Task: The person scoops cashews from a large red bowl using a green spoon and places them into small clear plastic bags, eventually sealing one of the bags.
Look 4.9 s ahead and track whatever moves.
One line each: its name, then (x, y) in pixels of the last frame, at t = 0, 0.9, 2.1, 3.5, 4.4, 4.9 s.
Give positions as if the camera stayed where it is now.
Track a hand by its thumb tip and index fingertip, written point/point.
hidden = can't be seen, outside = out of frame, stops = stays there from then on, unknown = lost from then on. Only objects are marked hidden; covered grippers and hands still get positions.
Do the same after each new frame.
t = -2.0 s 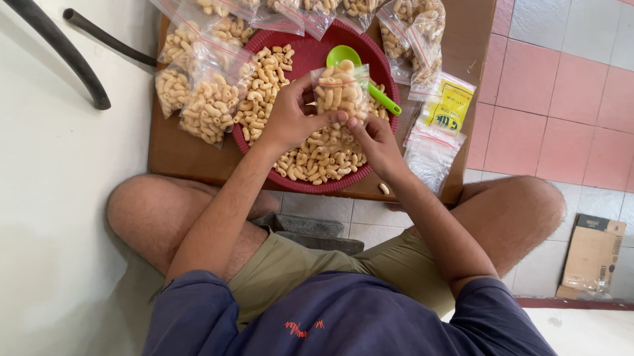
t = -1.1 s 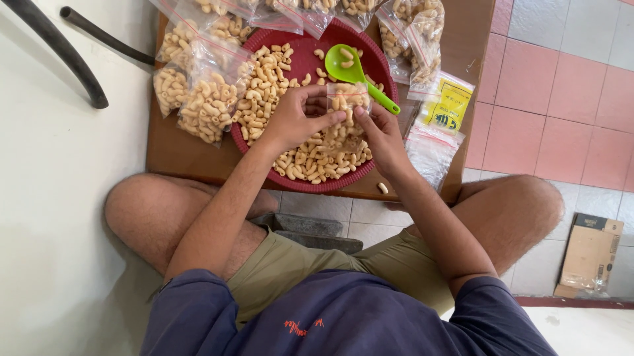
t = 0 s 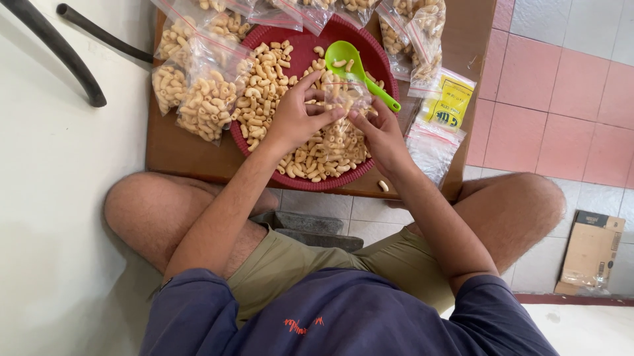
clear zip bag filled with cashews: (345, 123) (344, 130) (365, 120) (363, 103) (349, 107) outside
left hand: (341, 114)/(315, 70) (329, 109)/(321, 81) (349, 109)/(359, 111) (330, 86)/(334, 91) (337, 91)/(332, 86) (287, 53)/(286, 46)
right hand: (349, 112)/(351, 96) (354, 109)/(348, 113) (361, 115)/(364, 111) (385, 96)/(384, 99) (376, 103)/(365, 87) (372, 91)/(367, 72)

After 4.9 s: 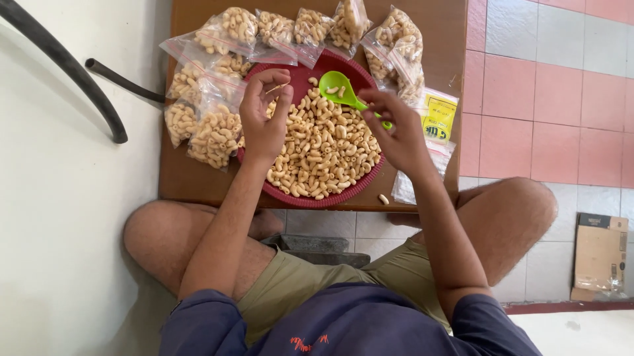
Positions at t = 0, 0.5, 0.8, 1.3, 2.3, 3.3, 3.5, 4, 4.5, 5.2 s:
clear zip bag with red seal line: hidden hidden (419, 172) (422, 164) (402, 147) (334, 141) (329, 141) (332, 131) (328, 125) (329, 114)
left hand: (288, 87)/(287, 81) (292, 87)/(291, 82) (294, 88)/(293, 83) (296, 90)/(289, 79) (337, 118)/(335, 109) (355, 150)/(344, 131) (356, 148)/(346, 130) (331, 149)/(334, 140) (304, 92)/(310, 120) (327, 104)/(327, 128)
right hand: (364, 113)/(359, 98) (432, 158)/(442, 139) (434, 153)/(442, 142) (449, 141)/(448, 131) (426, 140)/(420, 142) (344, 147)/(345, 143) (347, 147)/(342, 140) (360, 134)/(365, 115) (352, 137)/(352, 125) (360, 130)/(366, 120)

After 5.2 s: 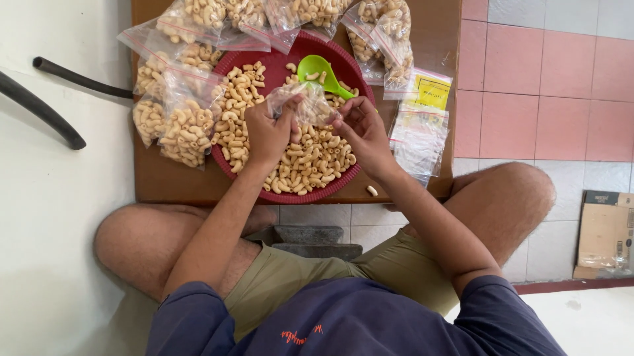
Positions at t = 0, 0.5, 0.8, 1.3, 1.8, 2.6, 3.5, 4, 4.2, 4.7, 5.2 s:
clear zip bag with red seal line: (302, 105) (313, 97) (306, 101) (307, 98) (310, 97) (315, 95) (317, 98) (316, 98) (321, 106) (311, 109) (320, 98)
left hand: (298, 96)/(300, 120) (295, 93)/(303, 95) (294, 93)/(285, 123) (288, 86)/(303, 86) (287, 87)/(302, 87) (300, 95)/(310, 94) (289, 92)/(303, 89) (297, 95)/(309, 91) (297, 96)/(301, 102) (290, 98)/(282, 124) (295, 96)/(301, 97)
right hand: (336, 121)/(342, 110) (352, 110)/(356, 97) (343, 122)/(339, 109) (347, 118)/(340, 104) (344, 117)/(344, 104) (354, 104)/(364, 99) (344, 109)/(354, 113) (351, 105)/(350, 103) (355, 108)/(358, 111) (353, 110)/(350, 109) (362, 100)/(365, 102)

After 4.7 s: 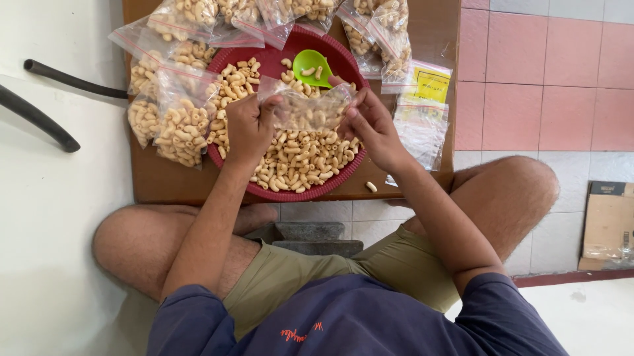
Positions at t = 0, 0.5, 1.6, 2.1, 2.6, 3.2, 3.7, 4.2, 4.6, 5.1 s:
clear zip bag with red seal line: (306, 105) (315, 93) (313, 95) (309, 90) (309, 87) (313, 98) (307, 91) (308, 90) (313, 114) (314, 123)
left hand: (284, 94)/(278, 120) (289, 92)/(295, 92) (285, 91)/(293, 88) (279, 83)/(294, 90) (276, 89)/(289, 95) (285, 88)/(300, 99) (279, 85)/(296, 91) (278, 82)/(286, 93) (331, 138)/(314, 76) (319, 135)/(318, 93)
right hand: (348, 104)/(346, 104) (359, 94)/(362, 96) (356, 104)/(356, 104) (337, 117)/(339, 102) (341, 108)/(338, 85) (353, 99)/(356, 96) (343, 107)/(348, 95) (352, 99)/(351, 96) (329, 117)/(320, 109) (330, 116)/(329, 110)

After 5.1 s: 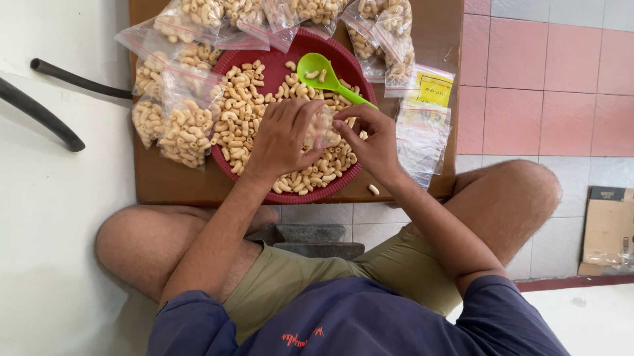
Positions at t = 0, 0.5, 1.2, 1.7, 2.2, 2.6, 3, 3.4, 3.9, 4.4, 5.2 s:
clear zip bag with red seal line: (319, 129) (319, 133) (281, 110) (276, 107) (278, 105) (276, 103) (272, 98) (262, 97) stops
green plastic spoon: (325, 77) (325, 77) (323, 77) (329, 77) (323, 81) (297, 90) (335, 64) (303, 96) (311, 88) (304, 108) (315, 89)
left hand: (323, 140)/(324, 99) (333, 141)/(323, 102) (303, 115)/(283, 85) (299, 114)/(273, 84) (302, 118)/(269, 83) (306, 106)/(270, 79) (301, 103)/(269, 81) (291, 99)/(257, 75) (288, 99)/(256, 75) (289, 100)/(253, 76) (291, 104)/(257, 79)
right hand: (335, 121)/(334, 115) (331, 132)/(329, 129) (361, 107)/(356, 88) (370, 105)/(359, 81) (364, 108)/(350, 90) (354, 123)/(339, 101) (375, 100)/(369, 79) (344, 118)/(330, 99) (352, 113)/(337, 93) (336, 125)/(325, 107) (352, 112)/(342, 94)

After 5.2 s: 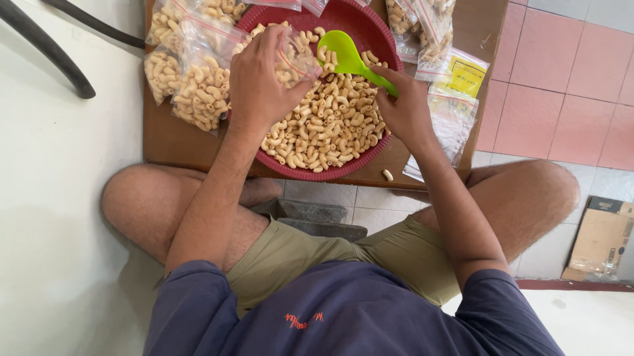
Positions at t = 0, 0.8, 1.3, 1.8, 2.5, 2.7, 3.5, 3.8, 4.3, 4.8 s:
green plastic spoon: (347, 57) (360, 25) (319, 59) (333, 23) (331, 74) (339, 54) (352, 11) (366, 19) (329, 69) (333, 68)
left hand: (320, 72)/(287, 38) (322, 66)/(290, 33) (314, 60)/(285, 34) (317, 62)/(285, 38) (313, 60)/(284, 38) (314, 62)/(284, 36) (321, 69)/(293, 40) (316, 60)/(288, 35) stops
right hand: (381, 89)/(372, 67) (399, 75)/(394, 48) (360, 87)/(342, 66) (387, 71)/(373, 40) (370, 91)/(352, 73) (384, 78)/(366, 59) (407, 65)/(395, 33) (412, 59)/(399, 33) (374, 89)/(350, 73) (375, 88)/(354, 71)

